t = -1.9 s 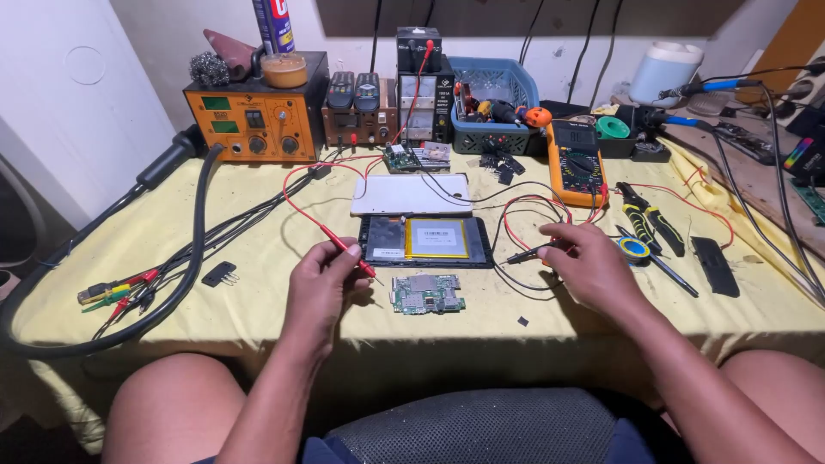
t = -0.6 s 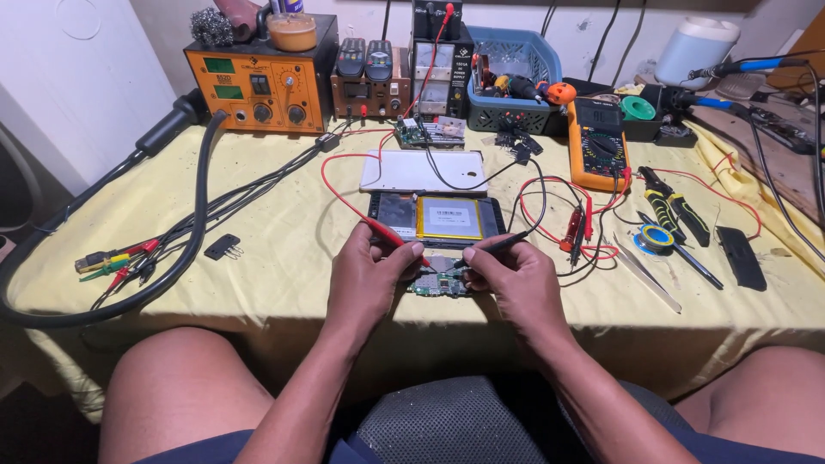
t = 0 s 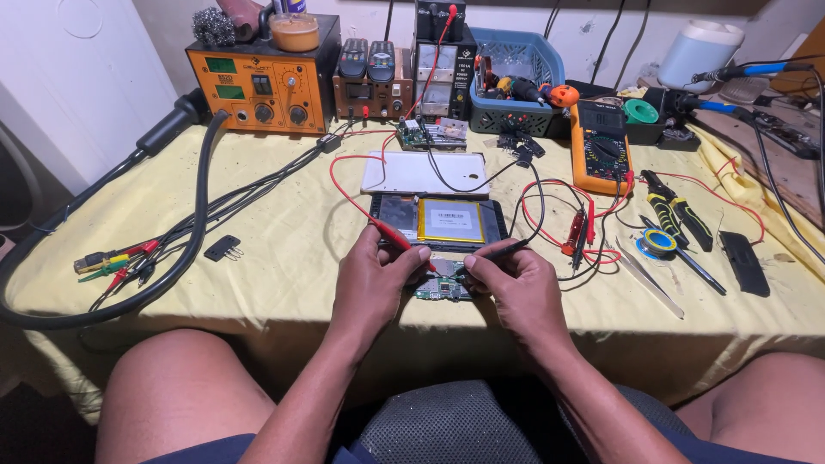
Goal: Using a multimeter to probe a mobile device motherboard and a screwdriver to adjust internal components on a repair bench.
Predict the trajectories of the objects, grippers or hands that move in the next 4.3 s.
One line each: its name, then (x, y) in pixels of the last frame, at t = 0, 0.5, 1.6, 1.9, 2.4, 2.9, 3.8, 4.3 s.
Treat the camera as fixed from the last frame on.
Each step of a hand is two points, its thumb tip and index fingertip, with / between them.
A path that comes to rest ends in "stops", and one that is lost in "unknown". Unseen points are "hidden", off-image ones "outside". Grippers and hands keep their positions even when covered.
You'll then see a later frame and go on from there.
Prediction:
left hand: (429, 252)/(409, 245) (427, 251)/(409, 244) (431, 253)/(409, 245) (431, 251)/(410, 241) (430, 251)/(410, 243) (432, 253)/(410, 243) (423, 261)/(403, 253) (412, 229)/(402, 225)
right hand: (466, 263)/(470, 259) (465, 264)/(470, 259) (465, 264)/(469, 258) (468, 260)/(471, 256) (466, 261)/(472, 258) (465, 262)/(470, 260) (463, 263)/(470, 259) (480, 247)/(486, 241)

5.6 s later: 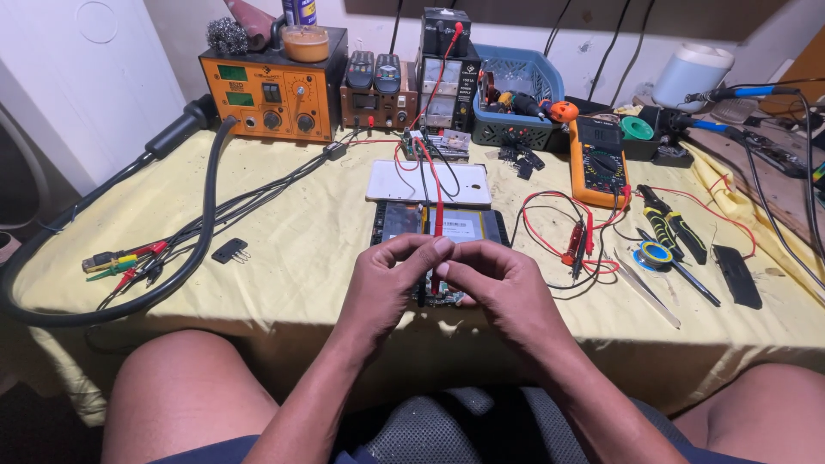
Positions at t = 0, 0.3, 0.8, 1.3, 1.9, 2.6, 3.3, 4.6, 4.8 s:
red test probe: (437, 251) (443, 240) (497, 247) (492, 257) (490, 258) (494, 260) (495, 261) (496, 262) (502, 258)
black test probe: (424, 264) (424, 268) (408, 246) (414, 261) stops
left hand: (446, 242)/(445, 248) (441, 238)/(452, 236) (405, 241)/(401, 220) (413, 258)/(414, 247) (410, 261)/(417, 250) (410, 264)/(414, 255) (412, 266)/(414, 257) (408, 262)/(416, 257) (406, 259)/(412, 249)
right hand: (438, 270)/(442, 258) (442, 269)/(442, 249) (480, 264)/(485, 250) (475, 272)/(483, 259) (469, 272)/(478, 261) (468, 274)/(477, 266) (473, 274)/(481, 266) (473, 276)/(480, 267) (481, 267)/(488, 260)

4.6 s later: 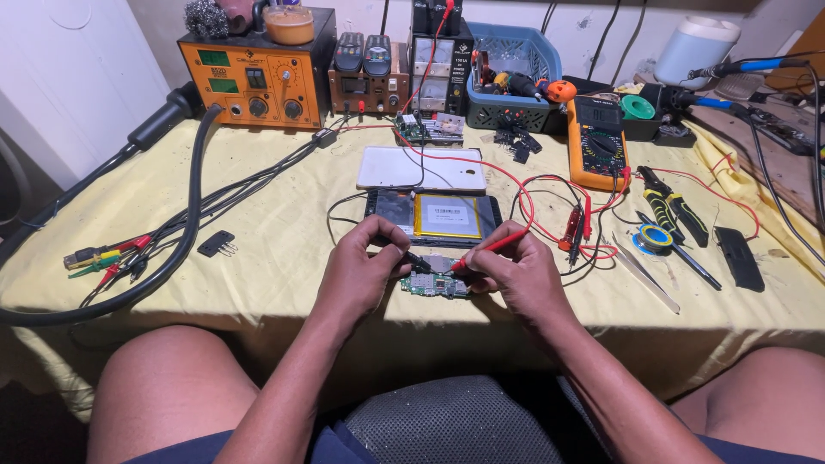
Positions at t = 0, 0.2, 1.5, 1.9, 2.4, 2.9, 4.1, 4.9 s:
red test probe: (491, 247) (498, 243) (482, 219) (503, 226) (492, 224) stops
black test probe: (406, 255) (404, 249) (366, 213) (374, 209) (393, 221) stops
green device motherboard: (436, 278) (436, 278) (433, 240) (433, 244) (446, 245) stops
left hand: (401, 249)/(408, 243) (398, 246)/(404, 235) (367, 211)/(356, 197) (401, 220)/(383, 210) (417, 234)/(406, 225) (419, 234)/(412, 227) stops
right hand: (467, 262)/(475, 253) (476, 252)/(483, 245) (457, 268)/(465, 217) (482, 187)/(467, 209) (473, 212)/(470, 229) (468, 220)/(464, 232) stops

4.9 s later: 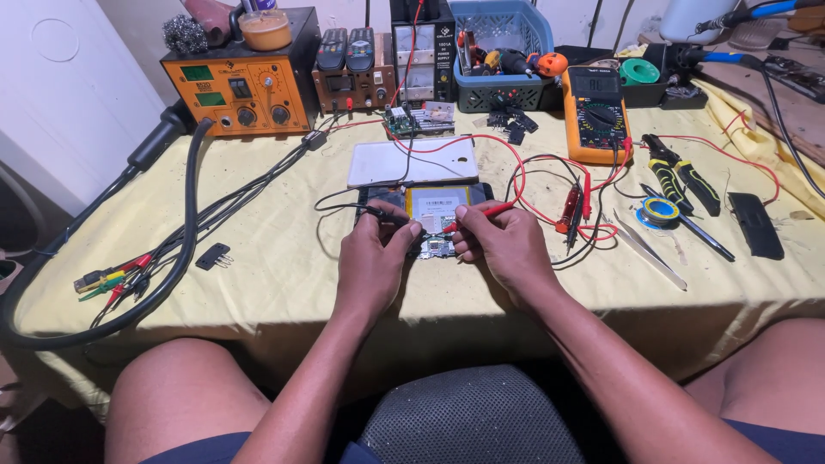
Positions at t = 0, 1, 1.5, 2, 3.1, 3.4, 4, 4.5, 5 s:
right hand: (457, 209)/(452, 222) (455, 212)/(453, 221) (455, 211)/(454, 221) (476, 198)/(466, 220) (468, 201)/(466, 221) (464, 204)/(460, 223) (459, 209)/(455, 220) stops

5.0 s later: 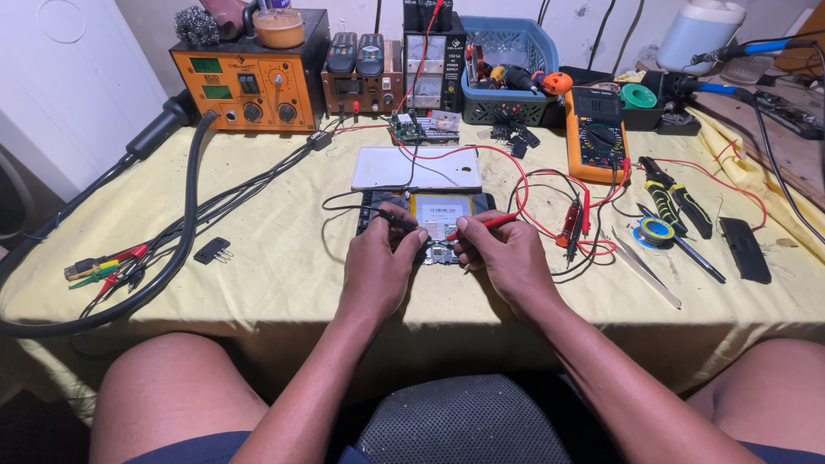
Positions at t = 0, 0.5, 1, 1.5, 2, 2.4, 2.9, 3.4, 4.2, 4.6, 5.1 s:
red test probe: (483, 227) (484, 226) (484, 226) (484, 226) (485, 224) (486, 225) (486, 224) (487, 224) (483, 218) (446, 227) (436, 239)
black test probe: (398, 220) (399, 221) (398, 221) (398, 221) (397, 221) (398, 221) (396, 219) (398, 220) (441, 223) (458, 222) (448, 240)
left hand: (420, 235)/(415, 227) (422, 234)/(417, 227) (421, 235)/(416, 227) (420, 234)/(415, 227) (419, 233)/(414, 227) (419, 233)/(414, 225) (417, 231)/(412, 223) (421, 233)/(416, 225) (442, 240)/(438, 197) (439, 248)/(456, 233) (437, 230)/(440, 251)
right hand: (459, 221)/(456, 231) (458, 221)/(457, 231) (458, 222)/(457, 231) (463, 220)/(458, 230) (463, 219)/(457, 229) (463, 219)/(457, 226) (463, 220)/(458, 226) (468, 212)/(461, 230) (469, 212)/(462, 234) (438, 235)/(447, 271) (433, 251)/(451, 282)

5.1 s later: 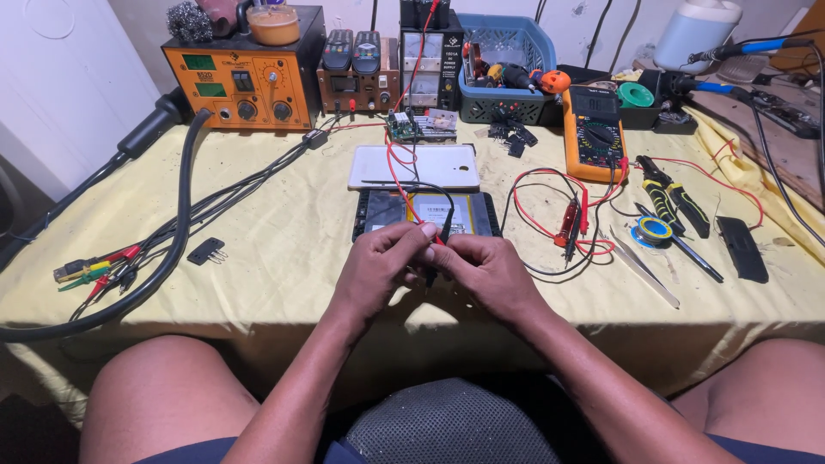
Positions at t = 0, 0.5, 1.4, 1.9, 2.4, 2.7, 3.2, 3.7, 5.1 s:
red test probe: (432, 238) (450, 266) (384, 215) (389, 220) stops
black test probe: (443, 240) (445, 272) (479, 223) (481, 235) stops
left hand: (433, 230)/(435, 251) (437, 232)/(440, 253) (396, 216)/(387, 207) (403, 224)/(400, 216) (403, 222)/(398, 216) (405, 221)/(402, 215) (400, 220)/(399, 213) (401, 221)/(400, 215) (408, 227)/(398, 214)
right hand: (428, 250)/(447, 282) (451, 232)/(444, 229) (470, 217)/(465, 213) (464, 229)/(459, 231) (463, 230)/(458, 233) (463, 233)/(456, 235) (464, 234)/(456, 236) (464, 235)/(456, 237) (452, 239)/(453, 238)

